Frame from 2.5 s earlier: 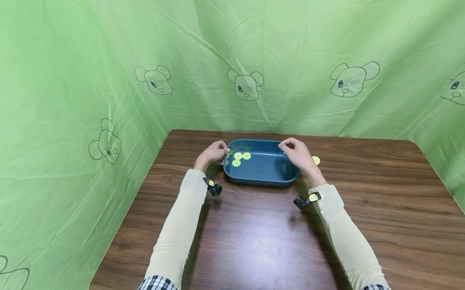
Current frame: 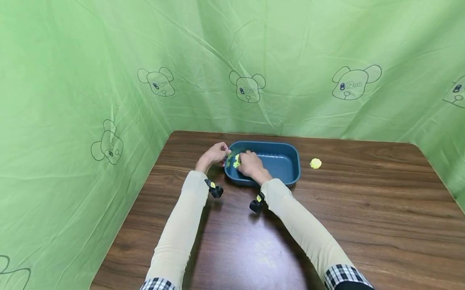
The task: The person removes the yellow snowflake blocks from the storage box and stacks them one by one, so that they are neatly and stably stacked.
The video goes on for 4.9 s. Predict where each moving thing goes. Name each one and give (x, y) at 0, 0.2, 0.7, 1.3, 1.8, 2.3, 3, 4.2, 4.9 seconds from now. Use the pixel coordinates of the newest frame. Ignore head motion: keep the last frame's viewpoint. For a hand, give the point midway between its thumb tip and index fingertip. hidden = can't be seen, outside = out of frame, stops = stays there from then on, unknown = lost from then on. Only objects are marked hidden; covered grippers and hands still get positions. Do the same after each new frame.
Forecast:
yellow snowflake block: (237, 164) (236, 165) (235, 167) (237, 164) (247, 159) (255, 157) (269, 152) (304, 151) (316, 156)
right hand: (237, 166) (237, 166) (237, 170) (240, 163) (250, 158) (259, 157) (273, 152) (309, 152) (321, 157)

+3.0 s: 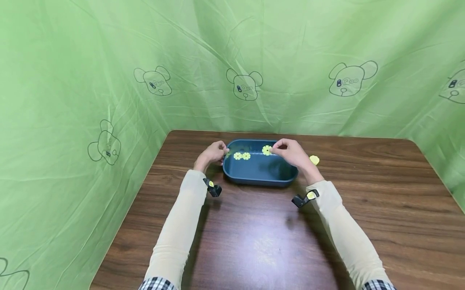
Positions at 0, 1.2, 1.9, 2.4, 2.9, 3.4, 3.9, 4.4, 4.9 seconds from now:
yellow snowflake block: (267, 150) (301, 149) (314, 153) (315, 156) (314, 156) (314, 160) stops
right hand: (271, 150) (306, 149) (319, 154) (321, 158) (321, 159) (323, 157) (316, 148) (301, 143) (286, 142)

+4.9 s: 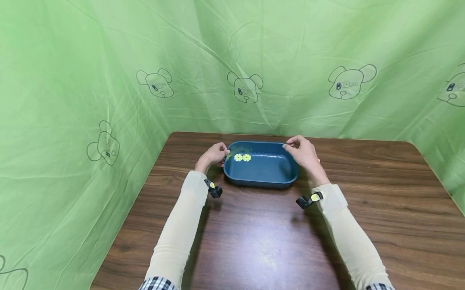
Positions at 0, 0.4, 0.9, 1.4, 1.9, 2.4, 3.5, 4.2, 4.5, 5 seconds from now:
yellow snowflake block: (247, 158) (247, 158) (247, 158) (247, 158) (247, 158) (249, 163) (256, 159) (269, 150) (277, 146) (289, 147)
right hand: (287, 144) (273, 146) (259, 151) (251, 155) (245, 158) (250, 164) (258, 158) (273, 149) (282, 144) (294, 146)

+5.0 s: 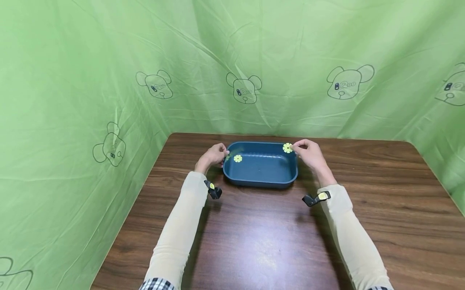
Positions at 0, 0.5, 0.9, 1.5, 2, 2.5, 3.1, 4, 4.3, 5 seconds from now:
yellow snowflake block: (288, 147) (301, 151) (311, 152) (315, 158) (314, 162) stops
right hand: (293, 147) (306, 149) (316, 152) (320, 157) (321, 160) (322, 151) (301, 143) (266, 148) (257, 154) (244, 157)

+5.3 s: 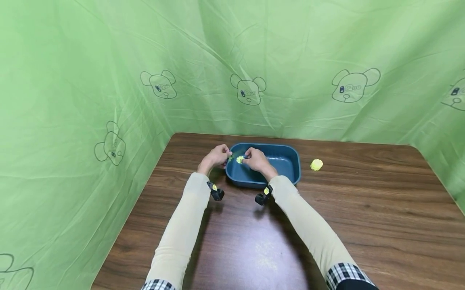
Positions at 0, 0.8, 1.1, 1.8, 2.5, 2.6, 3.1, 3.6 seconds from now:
yellow snowflake block: (240, 160) (238, 165) (240, 166) (249, 161) (268, 152) (271, 151) (290, 151) (311, 152)
right hand: (243, 158) (240, 166) (242, 167) (252, 160) (272, 151) (276, 150) (295, 150) (317, 152)

